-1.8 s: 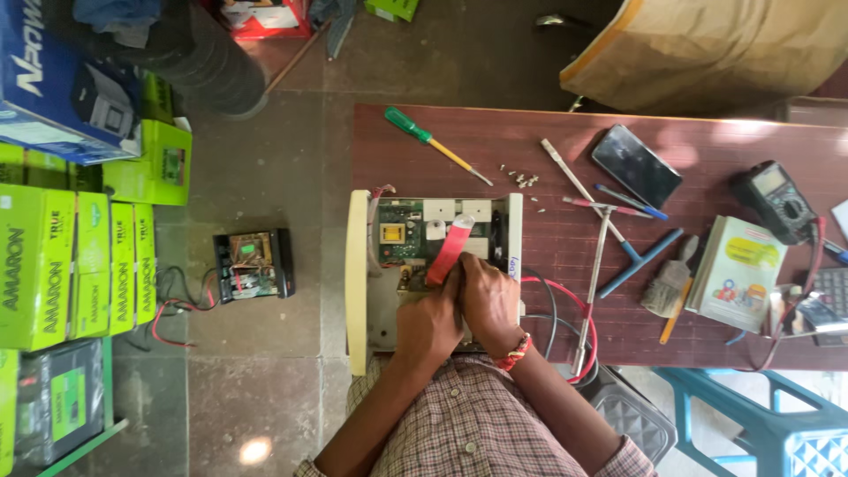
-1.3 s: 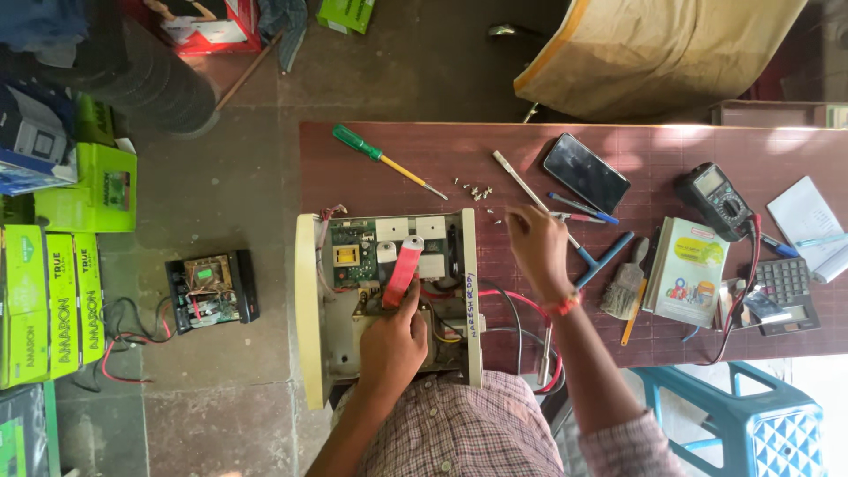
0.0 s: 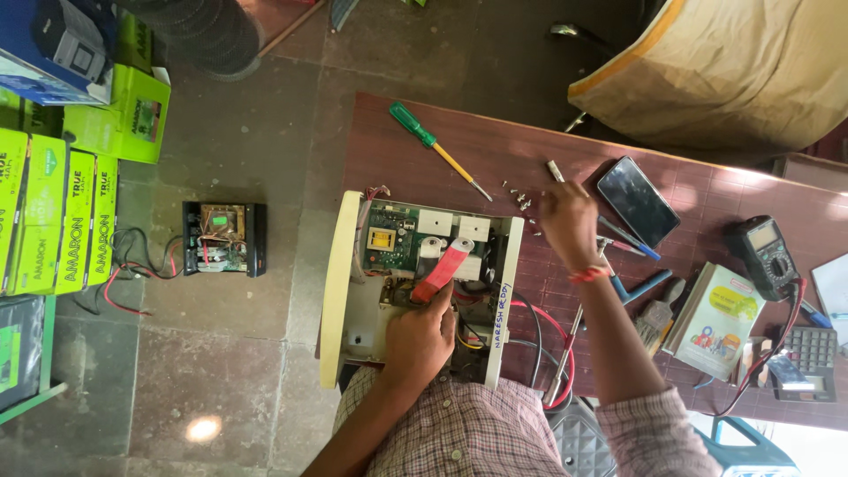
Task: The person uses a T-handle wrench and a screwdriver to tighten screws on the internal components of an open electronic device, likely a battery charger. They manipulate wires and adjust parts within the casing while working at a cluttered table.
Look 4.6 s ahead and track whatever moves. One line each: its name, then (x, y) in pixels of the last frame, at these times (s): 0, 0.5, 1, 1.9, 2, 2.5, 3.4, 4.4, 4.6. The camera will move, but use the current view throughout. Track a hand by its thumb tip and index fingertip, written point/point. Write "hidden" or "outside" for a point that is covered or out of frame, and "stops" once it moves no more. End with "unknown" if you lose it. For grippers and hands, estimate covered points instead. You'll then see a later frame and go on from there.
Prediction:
thick red cable: (554, 325) (554, 325) (554, 325) (569, 329) (569, 332) (564, 332) (559, 331) (559, 384) (560, 387)
right hand: (550, 191)/(547, 189) (580, 268)/(572, 261) (521, 302)/(514, 292) (494, 309)/(496, 299) (493, 306)/(495, 297) (473, 293)/(474, 283) (466, 278)/(460, 272) (464, 261)/(462, 254) (462, 259)/(461, 254)

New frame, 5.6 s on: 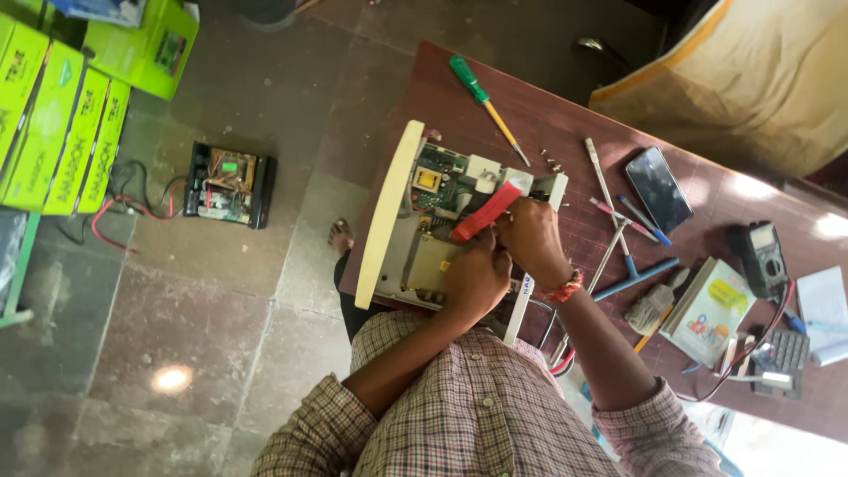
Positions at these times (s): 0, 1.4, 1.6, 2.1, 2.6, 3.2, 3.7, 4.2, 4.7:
flat red strap with metal lug: (489, 211) (477, 215) (472, 215) (476, 214) (488, 210) (491, 209) (494, 207) (501, 207) (523, 211)
thick red cable: (567, 358) (561, 303) (557, 303) (561, 306) (576, 336) (579, 337) (584, 334) (586, 351) (587, 304)
left hand: (506, 251)/(494, 223) (495, 239)/(490, 250) (492, 239)/(489, 251) (494, 237)/(489, 251) (489, 243)/(488, 252) (489, 241)/(487, 250) (489, 239)/(486, 249) (495, 238)/(487, 248) (506, 239)/(490, 245)
right hand: (503, 215)/(503, 212) (500, 210)/(498, 204) (498, 208)/(495, 201) (491, 214)/(504, 211) (498, 219)/(508, 221) (500, 222)/(502, 216) (501, 222)/(511, 226) (495, 221)/(509, 224) (624, 235)/(625, 233)

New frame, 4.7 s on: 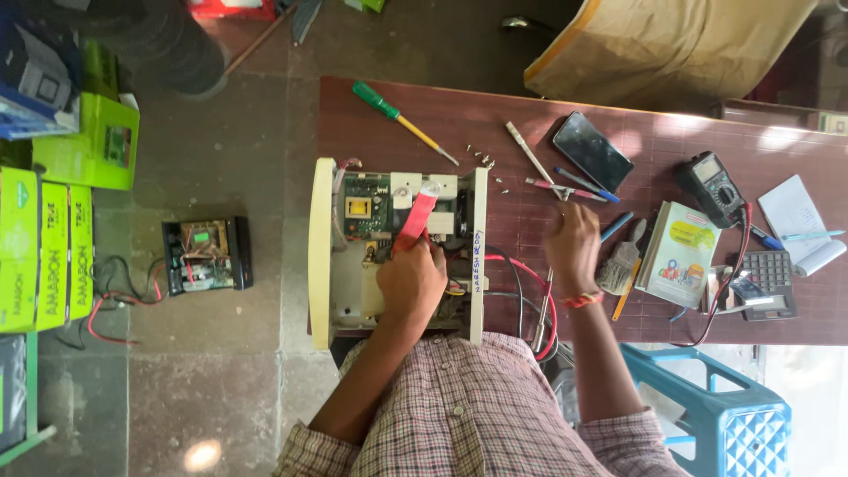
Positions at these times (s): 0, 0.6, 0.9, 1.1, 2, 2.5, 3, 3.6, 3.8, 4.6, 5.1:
T-handle wrench with blue grip: (556, 193) (573, 225) (589, 259) (660, 324) (580, 241) (482, 210) (473, 223) (469, 215) (468, 208) (475, 224) (476, 216)
T-handle wrench with red crossbar: (549, 281) (552, 270) (553, 267) (552, 269) (545, 306) stops
blue ballpoint pen: (588, 186) (588, 186) (598, 202) (595, 214) stops
left hand: (437, 244)/(426, 253) (548, 192)/(544, 195) (536, 194)/(535, 197) (536, 195)/(535, 201) (457, 245)/(469, 221) (434, 229)/(436, 221) (430, 231)/(434, 222) (447, 228)/(448, 215) (453, 228)/(449, 208) (464, 238)/(464, 216) (468, 238)/(461, 219)
right hand: (557, 208)/(558, 206) (578, 237)/(582, 229) (597, 276)/(604, 268) (682, 340)/(680, 324) (650, 259)/(624, 247) (516, 233)/(463, 237) (477, 267)/(448, 259) (490, 208)/(464, 199) (498, 209)/(481, 175) (491, 201)/(471, 170) (508, 263)/(444, 239)

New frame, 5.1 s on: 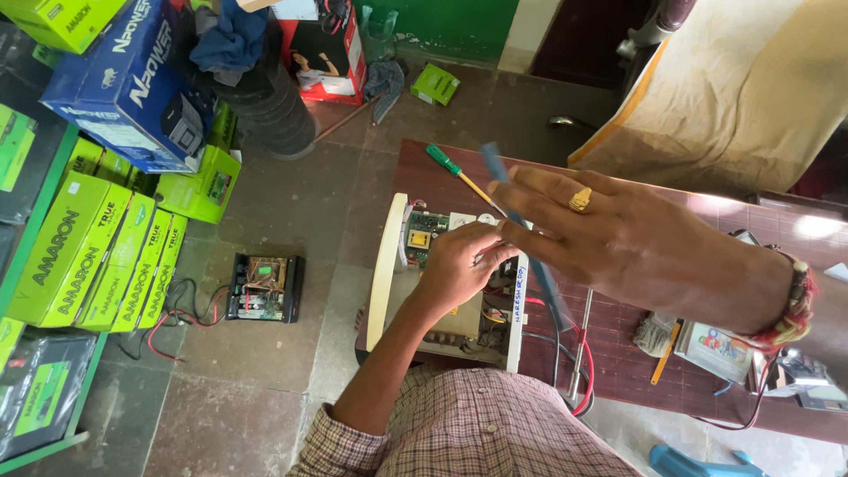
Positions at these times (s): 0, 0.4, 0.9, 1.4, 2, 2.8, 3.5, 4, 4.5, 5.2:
T-handle wrench with blue grip: (525, 232) (522, 232) (519, 233) (519, 233) (516, 211) (481, 205) (509, 192) (526, 185) (525, 177) (535, 186)
left hand: (515, 254)/(510, 238) (517, 251)/(511, 237) (520, 249)/(513, 236) (509, 242)/(516, 221) (521, 248)/(517, 230) (508, 250)/(509, 241) (478, 284)/(474, 271) (483, 281)/(482, 278) (482, 285)/(482, 283) (551, 327)/(551, 323)
right hand: (554, 249)/(507, 222) (548, 220)/(513, 192) (559, 232)/(516, 209) (535, 218)/(516, 185) (553, 235)/(514, 208) (553, 225)/(485, 219) (524, 261)/(533, 220) (520, 251)/(530, 238) (499, 249)/(512, 246) (501, 262)/(511, 250)

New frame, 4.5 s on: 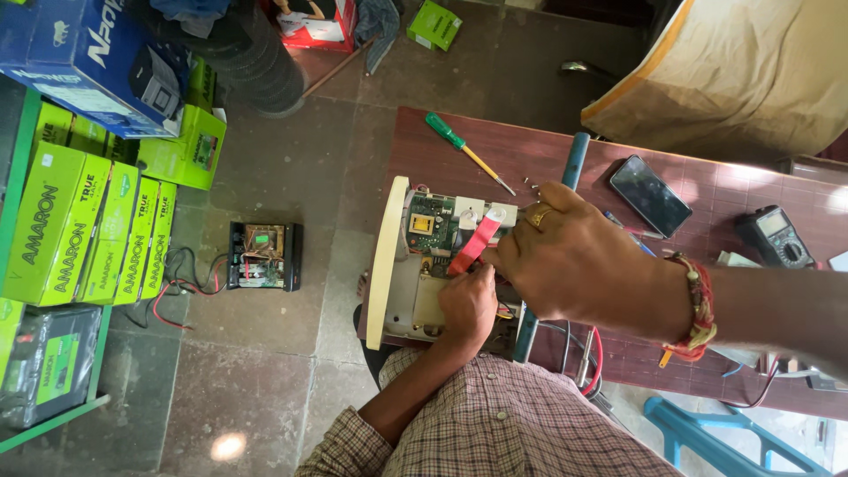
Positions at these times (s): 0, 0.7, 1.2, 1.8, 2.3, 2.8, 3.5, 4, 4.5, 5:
T-handle wrench with blue grip: (543, 248) (535, 252) (539, 275) (726, 358) (642, 332) (632, 332) (645, 339) stops
open cream-cased inverter: (449, 276) (449, 276) (449, 276) (454, 286) (449, 279) (453, 283) (454, 287) stops
left hand: (488, 275)/(488, 273) (561, 317)/(561, 313) (561, 317)/(572, 290) (395, 290)/(361, 258) (390, 294)/(373, 263) (404, 291)/(378, 263) (404, 291)/(377, 263) (402, 289)/(372, 262) (433, 289)/(419, 262) (478, 275)/(482, 246)
right hand: (507, 265)/(522, 261) (509, 276)/(520, 263) (551, 295)/(550, 294) (773, 379)/(759, 370) (670, 346)/(659, 345) (640, 345)/(654, 358) (578, 237)/(581, 231) (547, 211)/(548, 206) (564, 210)/(562, 208) (576, 257)/(569, 252)

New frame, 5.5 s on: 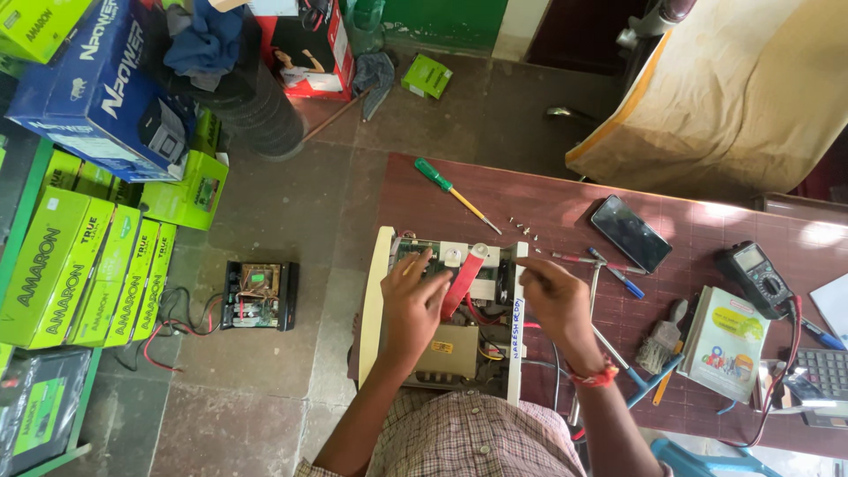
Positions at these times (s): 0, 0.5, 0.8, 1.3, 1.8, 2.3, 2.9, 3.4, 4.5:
left hand: (448, 287)/(448, 272) (457, 264)/(437, 241) (453, 266)/(436, 253) (456, 266)/(443, 271) stops
right hand: (526, 279)/(520, 261) (490, 267)/(481, 243) (495, 253)/(487, 238) (465, 253)/(457, 244) (460, 254)/(450, 248) (456, 259)/(450, 252) stops

